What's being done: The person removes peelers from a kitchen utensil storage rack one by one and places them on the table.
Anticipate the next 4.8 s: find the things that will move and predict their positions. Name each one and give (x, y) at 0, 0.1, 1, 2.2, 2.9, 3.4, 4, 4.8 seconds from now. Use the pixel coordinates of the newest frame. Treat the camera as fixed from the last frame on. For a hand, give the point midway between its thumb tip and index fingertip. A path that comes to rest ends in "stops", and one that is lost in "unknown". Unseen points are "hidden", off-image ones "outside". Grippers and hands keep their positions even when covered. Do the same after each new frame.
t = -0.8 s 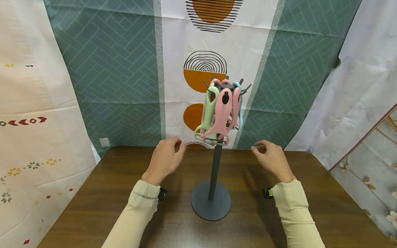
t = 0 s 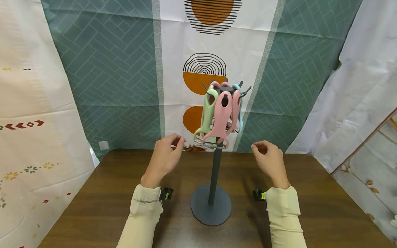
pink Y-shaped peeler: (221, 120) (221, 120) (221, 120) (221, 120) (221, 120) (221, 120) (233, 120) (237, 119)
left hand: (183, 141) (186, 141) (216, 151) (221, 156) stops
right hand: (251, 146) (251, 144) (255, 135) (258, 130) (259, 126) (247, 131) (222, 138) (226, 138)

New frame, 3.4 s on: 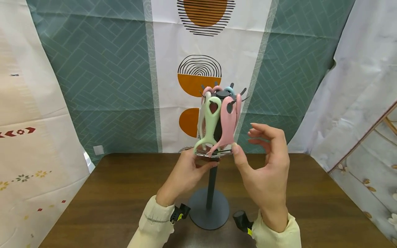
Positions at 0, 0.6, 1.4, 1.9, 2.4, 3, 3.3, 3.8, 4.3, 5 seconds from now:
pink Y-shaped peeler: (228, 126) (228, 126) (231, 125) (232, 124) (233, 122) (235, 123) (238, 121) (242, 120) (249, 119) (255, 118)
right hand: (242, 135) (217, 143) (221, 143) (222, 143) (223, 140) (223, 142) (225, 139) (230, 138) (236, 136) (241, 134)

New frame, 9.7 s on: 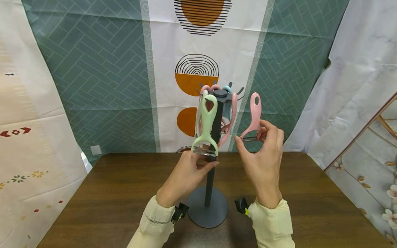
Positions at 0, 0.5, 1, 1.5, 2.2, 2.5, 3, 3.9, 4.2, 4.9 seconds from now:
pink Y-shaped peeler: (255, 118) (254, 120) (253, 121) (251, 122) (248, 125) (248, 126) (246, 128) (244, 131) (243, 133) (242, 136)
right hand: (247, 130) (247, 131) (245, 131) (244, 132) (242, 134) (241, 135) (240, 137) (239, 140) (238, 141) (238, 143)

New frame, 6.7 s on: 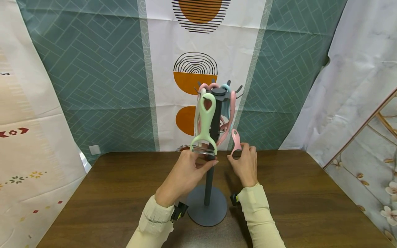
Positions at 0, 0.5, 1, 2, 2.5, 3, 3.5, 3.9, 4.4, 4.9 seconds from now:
pink Y-shaped peeler: (237, 143) (237, 146) (236, 150) (235, 157) (235, 160) (234, 163) stops
right hand: (233, 150) (233, 153) (232, 157) (232, 163) (232, 166) stops

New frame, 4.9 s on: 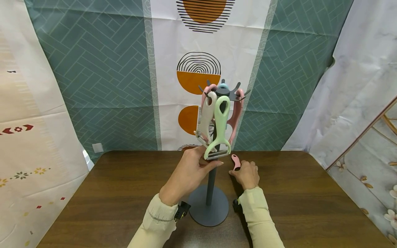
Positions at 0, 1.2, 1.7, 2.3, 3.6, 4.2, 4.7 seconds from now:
right hand: (234, 169) (235, 157) (235, 151) (236, 147) (240, 136) (241, 133) (244, 131)

